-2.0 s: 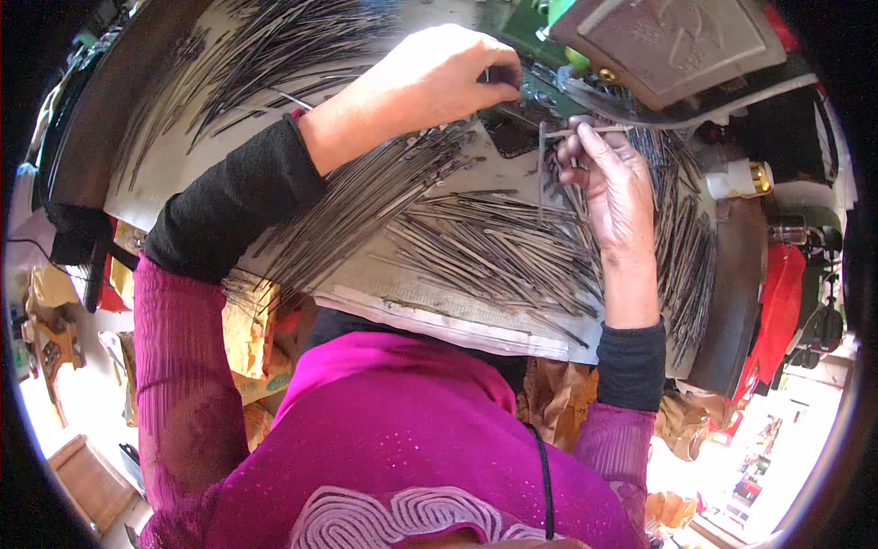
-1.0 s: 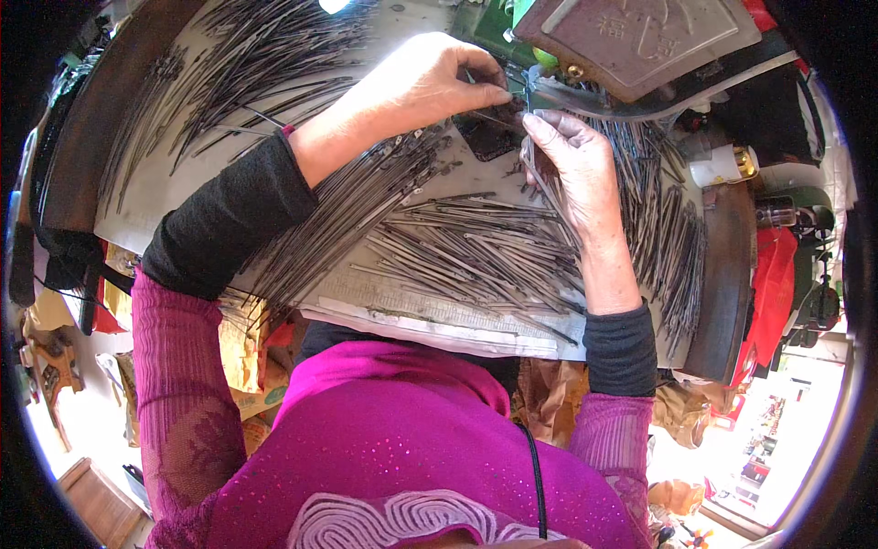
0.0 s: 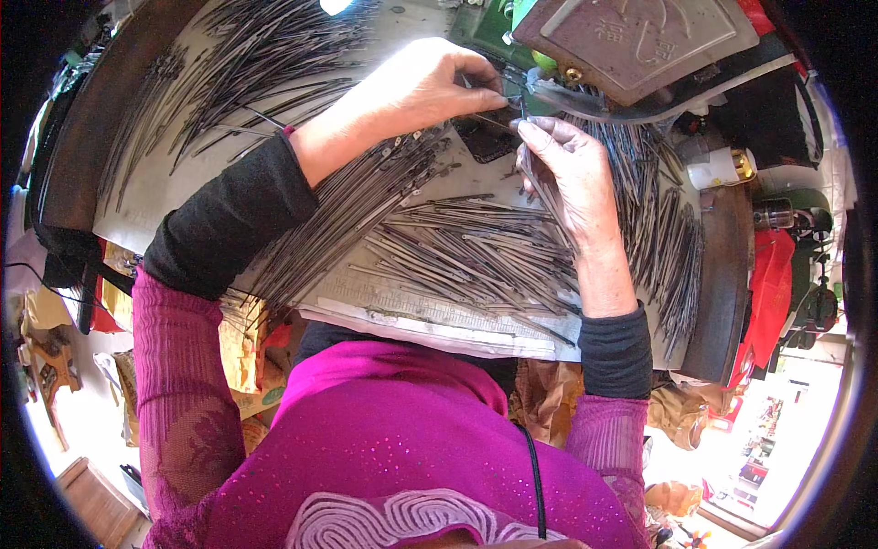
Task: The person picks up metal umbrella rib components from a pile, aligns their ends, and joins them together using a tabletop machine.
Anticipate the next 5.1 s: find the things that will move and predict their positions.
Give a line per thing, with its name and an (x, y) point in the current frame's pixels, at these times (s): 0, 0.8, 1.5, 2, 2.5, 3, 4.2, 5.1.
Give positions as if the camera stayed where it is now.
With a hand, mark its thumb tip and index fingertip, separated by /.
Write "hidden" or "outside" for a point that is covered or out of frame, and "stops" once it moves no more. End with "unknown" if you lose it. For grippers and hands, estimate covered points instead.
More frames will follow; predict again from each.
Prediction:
hinged metal umbrella rib assembly: (528, 148) (521, 144) (511, 150) (484, 165) (496, 151) (536, 101) (520, 138) (529, 196)
left hand: (495, 102)/(486, 88) (493, 96)/(490, 107) (507, 106)/(494, 129) (517, 115)/(488, 134) (500, 158)/(478, 164) (500, 89)/(480, 103) (506, 130)/(484, 140) (445, 139)/(440, 122)
right hand: (528, 127)/(518, 125) (534, 142)/(523, 143) (530, 147)/(523, 150) (490, 196)/(480, 204) (542, 152)/(526, 152) (589, 122)/(571, 111) (545, 148)/(551, 125) (525, 187)/(515, 175)

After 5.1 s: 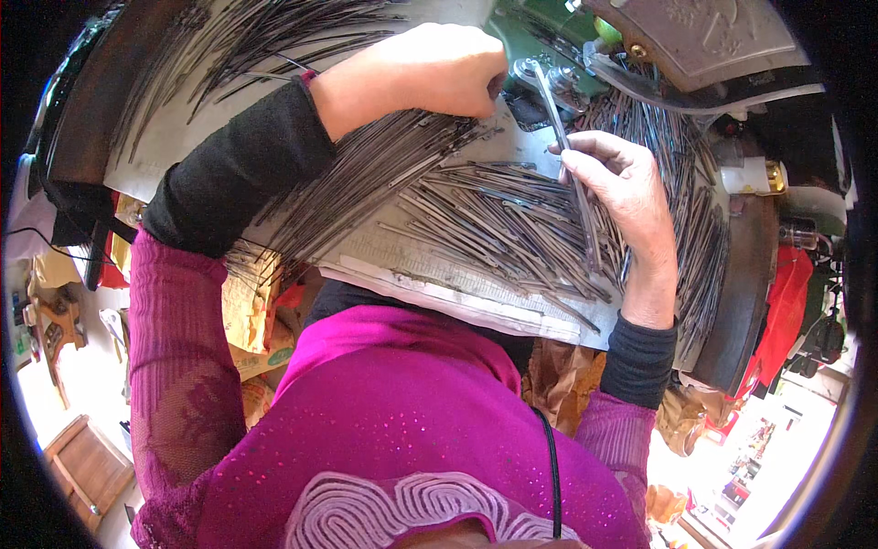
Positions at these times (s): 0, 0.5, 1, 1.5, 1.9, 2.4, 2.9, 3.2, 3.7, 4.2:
hinged metal umbrella rib assembly: (571, 172) (551, 194) (551, 189) (563, 179) (557, 179) (567, 179) (556, 169) (558, 169) (617, 189) hidden
left hand: (489, 102)/(483, 86) (522, 81)/(511, 72) (558, 82)/(551, 81) (578, 71)/(566, 65) (572, 69)/(547, 75) (581, 78)/(558, 94) (575, 76)/(551, 95) (577, 79)/(549, 95) (569, 114)/(542, 114) (517, 150)/(516, 132)
right hand: (569, 162)/(558, 148) (548, 170)/(539, 146) (547, 158)/(539, 134) (575, 127)/(556, 116) (569, 128)/(554, 122) (581, 117)/(566, 114) (572, 106)/(560, 102) (573, 106)/(559, 102) (618, 134)/(593, 130) (689, 188)/(696, 181)

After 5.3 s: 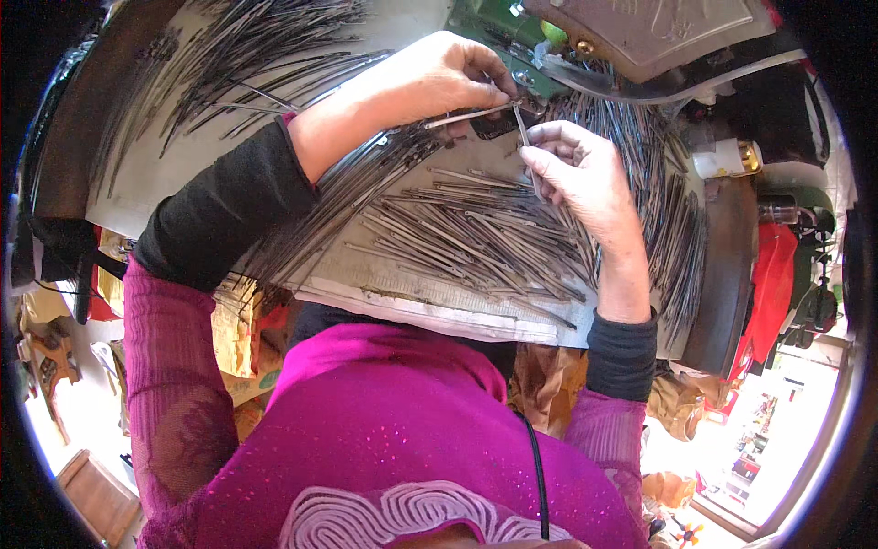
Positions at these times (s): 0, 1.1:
right hand: (528, 156)/(528, 145) (530, 135)/(527, 126)

